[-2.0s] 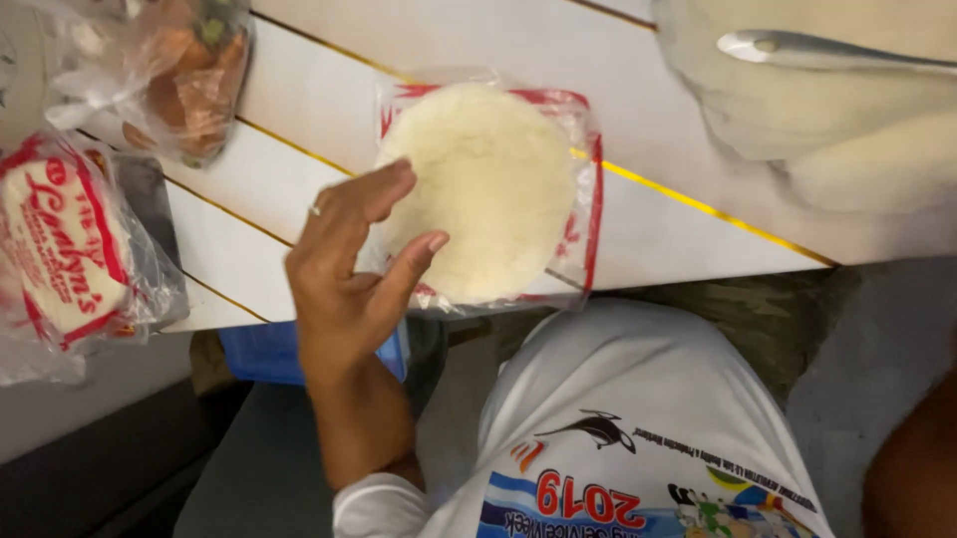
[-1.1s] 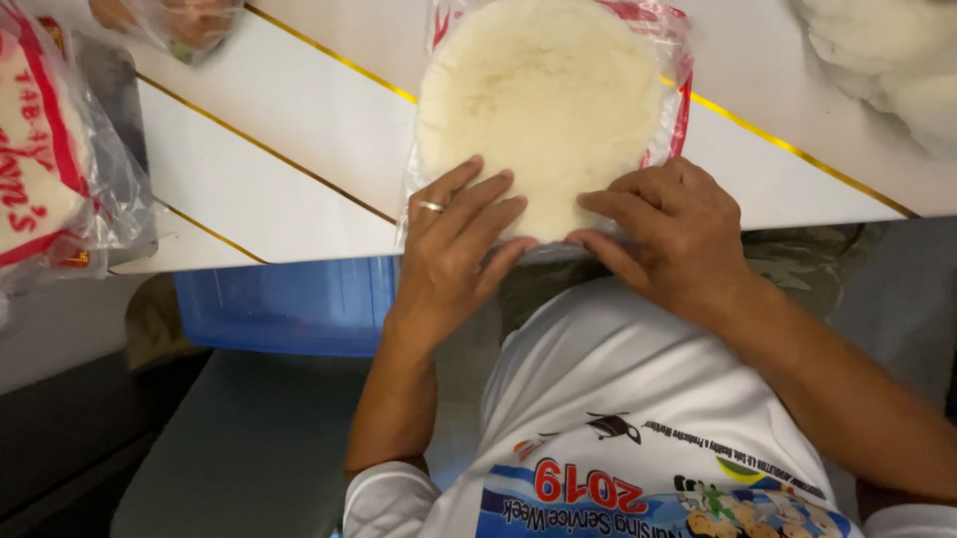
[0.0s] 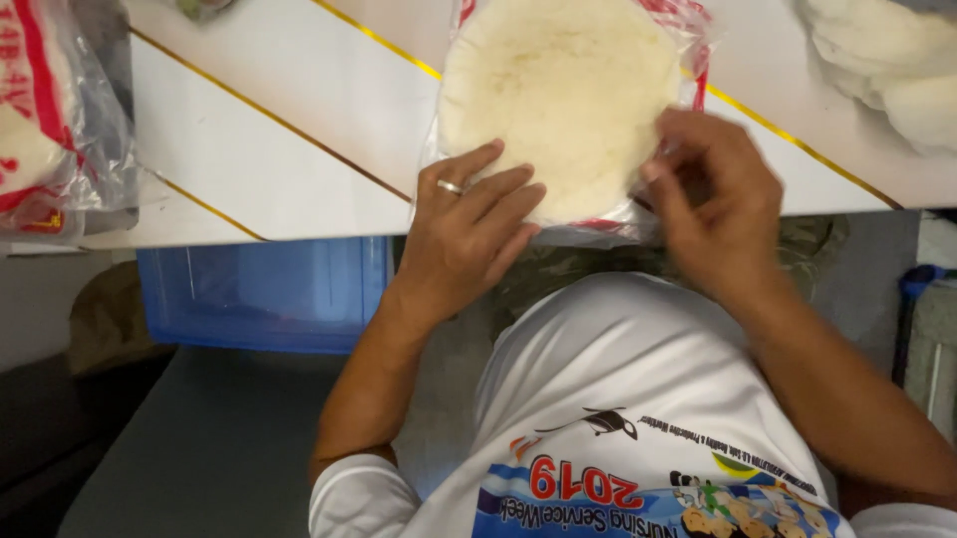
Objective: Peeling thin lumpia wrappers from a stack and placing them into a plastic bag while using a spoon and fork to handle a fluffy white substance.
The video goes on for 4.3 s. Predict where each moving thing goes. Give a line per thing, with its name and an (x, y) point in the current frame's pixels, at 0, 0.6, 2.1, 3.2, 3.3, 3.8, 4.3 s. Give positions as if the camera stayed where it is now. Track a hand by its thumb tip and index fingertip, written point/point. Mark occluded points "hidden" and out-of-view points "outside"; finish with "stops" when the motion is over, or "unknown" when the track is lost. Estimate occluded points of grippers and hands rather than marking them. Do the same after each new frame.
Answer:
stack of round lumpia wrappers: (559, 105) (589, 96) (585, 103) (606, 157) (611, 166) (617, 161) (638, 156)
flat clear plastic bag with red print: (568, 114) (565, 106) (568, 109) (587, 152) (592, 162) (591, 158) (596, 150)
left hand: (535, 214)/(538, 193) (545, 220)/(549, 202) (454, 64)/(454, 63) (486, 161)/(470, 166) (488, 183)/(473, 191) (600, 284)/(611, 239) (621, 273)/(613, 254)
right hand: (648, 163)/(664, 129) (694, 145)/(703, 89) (697, 177)/(688, 130) (642, 252)/(649, 224) (648, 256)/(652, 230) (661, 257)/(697, 216) (669, 246)/(708, 205)

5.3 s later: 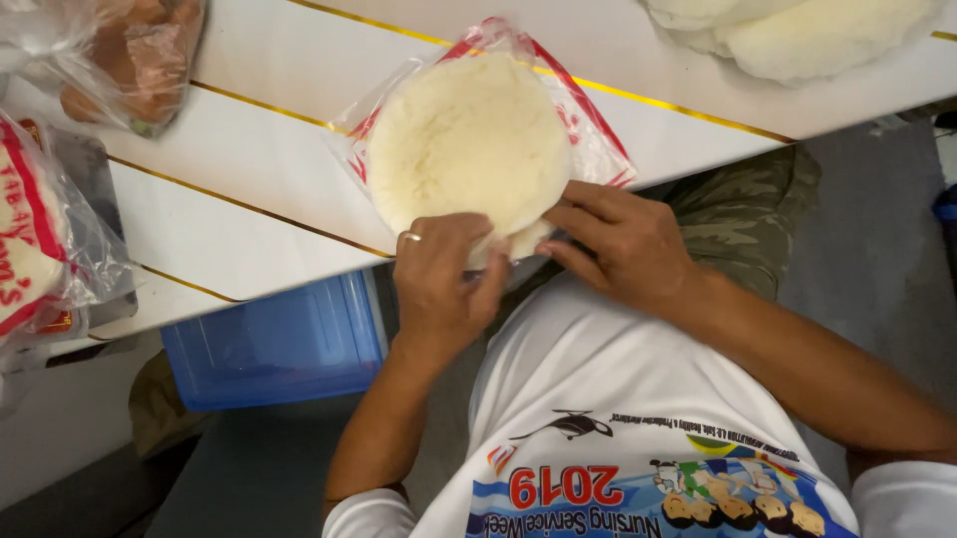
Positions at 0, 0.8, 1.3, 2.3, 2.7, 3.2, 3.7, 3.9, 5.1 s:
single thin lumpia wrapper: (468, 146) (477, 140) (471, 136) (467, 135) (458, 130) (464, 138) (460, 126) (457, 128) (450, 129)
left hand: (504, 240)/(489, 226) (500, 194)/(493, 205) (511, 200)/(503, 201) (482, 172)/(481, 186) (483, 185)/(483, 195) (513, 191)/(497, 194) (477, 159)/(468, 178) (474, 159)/(468, 180) (479, 171)/(467, 182)
right hand: (544, 242)/(546, 215) (546, 248)/(540, 211) (530, 231)/(528, 178) (524, 232)/(521, 179) (508, 217)/(517, 168) (530, 214)/(529, 177) (512, 209)/(518, 164) (511, 209)/(517, 163) (501, 200)/(506, 151)

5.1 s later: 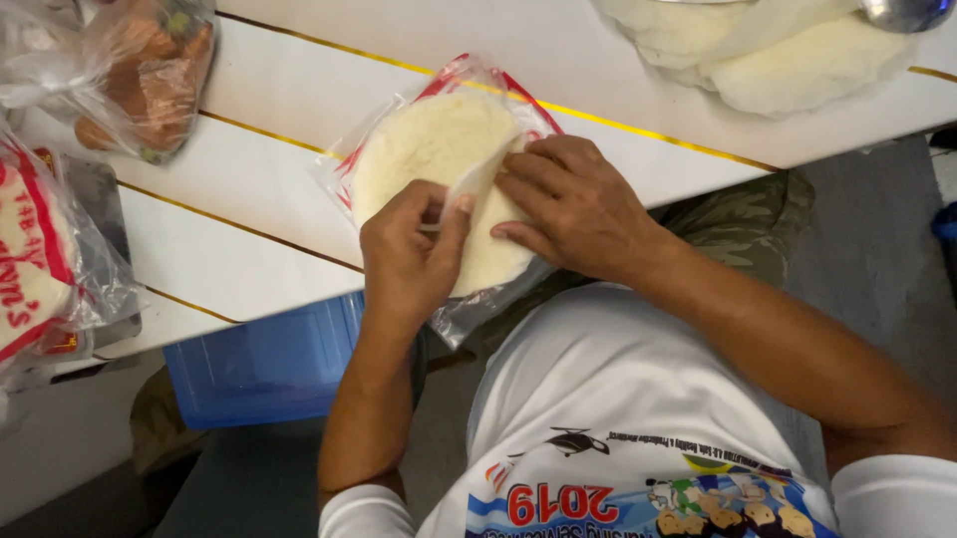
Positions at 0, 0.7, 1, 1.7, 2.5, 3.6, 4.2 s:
left hand: (469, 200)/(458, 211) (457, 190)/(442, 190) (451, 187)/(440, 185) (444, 248)/(437, 235) (426, 218)/(414, 216) (439, 201)/(429, 191) (441, 194)/(400, 205)
right hand: (491, 227)/(496, 180) (476, 242)/(485, 210) (472, 251)/(472, 229) (461, 274)/(463, 265) (462, 274)/(466, 264) (465, 259)/(466, 236) (469, 258)/(470, 228)

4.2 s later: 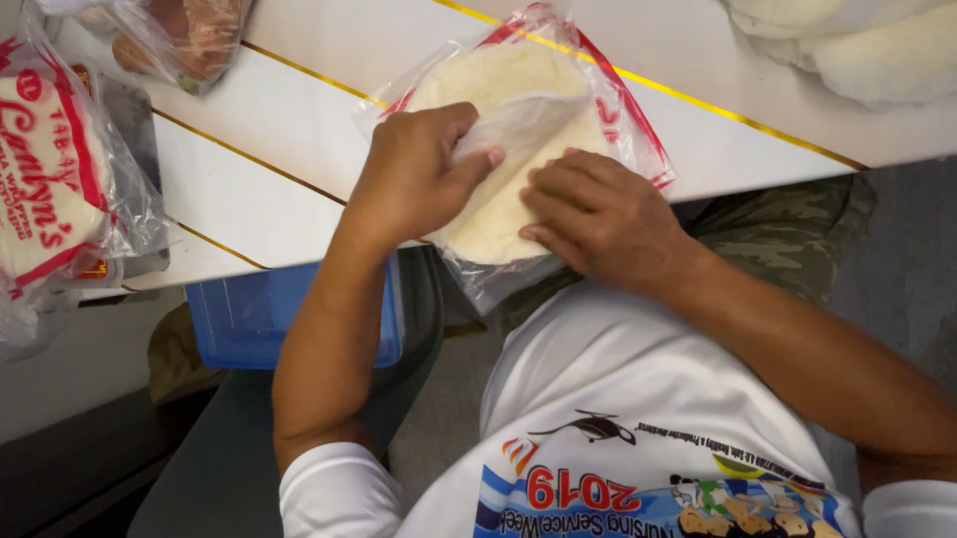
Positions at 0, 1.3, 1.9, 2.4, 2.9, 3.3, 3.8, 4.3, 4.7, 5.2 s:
left hand: (498, 154)/(453, 161) (499, 135)/(440, 158) (525, 115)/(489, 132) (503, 113)/(456, 150) (502, 115)/(457, 148) (492, 112)/(449, 149) (490, 115)/(442, 156) (481, 137)/(459, 159) (462, 146)/(455, 160) (455, 138)/(451, 156)
right hand: (521, 227)/(526, 195) (529, 204)/(544, 168) (539, 180)/(555, 136) (541, 179)/(559, 142) (535, 178)/(560, 126) (533, 177)/(558, 125) (538, 183)/(560, 140) (546, 172)/(567, 131) (546, 132)/(577, 65) (556, 106)/(577, 46)

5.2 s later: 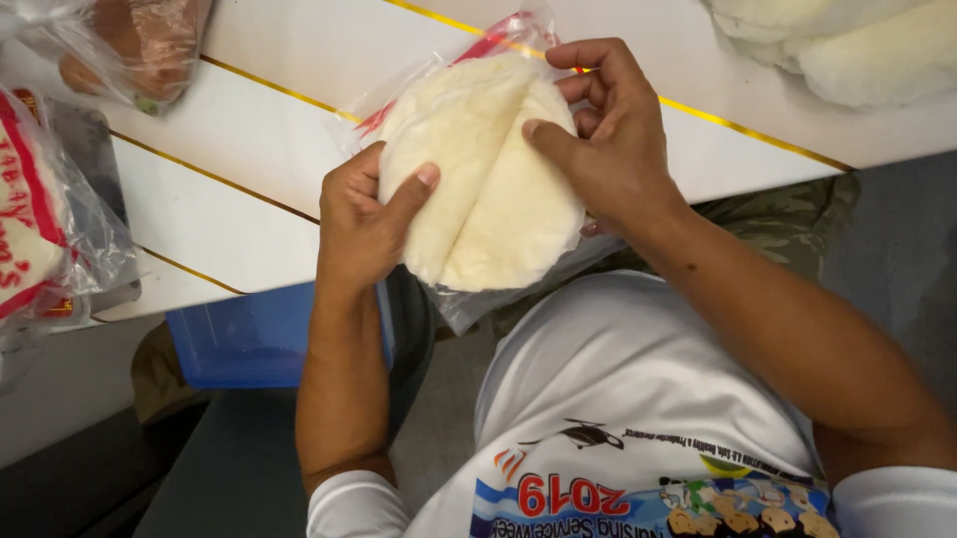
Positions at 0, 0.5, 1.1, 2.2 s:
left hand: (430, 166)/(427, 183) (432, 167)/(426, 186) (427, 162)/(430, 168) (453, 193)/(432, 176)
right hand: (534, 127)/(553, 64) (524, 94)/(541, 70) (531, 113)/(535, 74) (482, 218)/(496, 204)

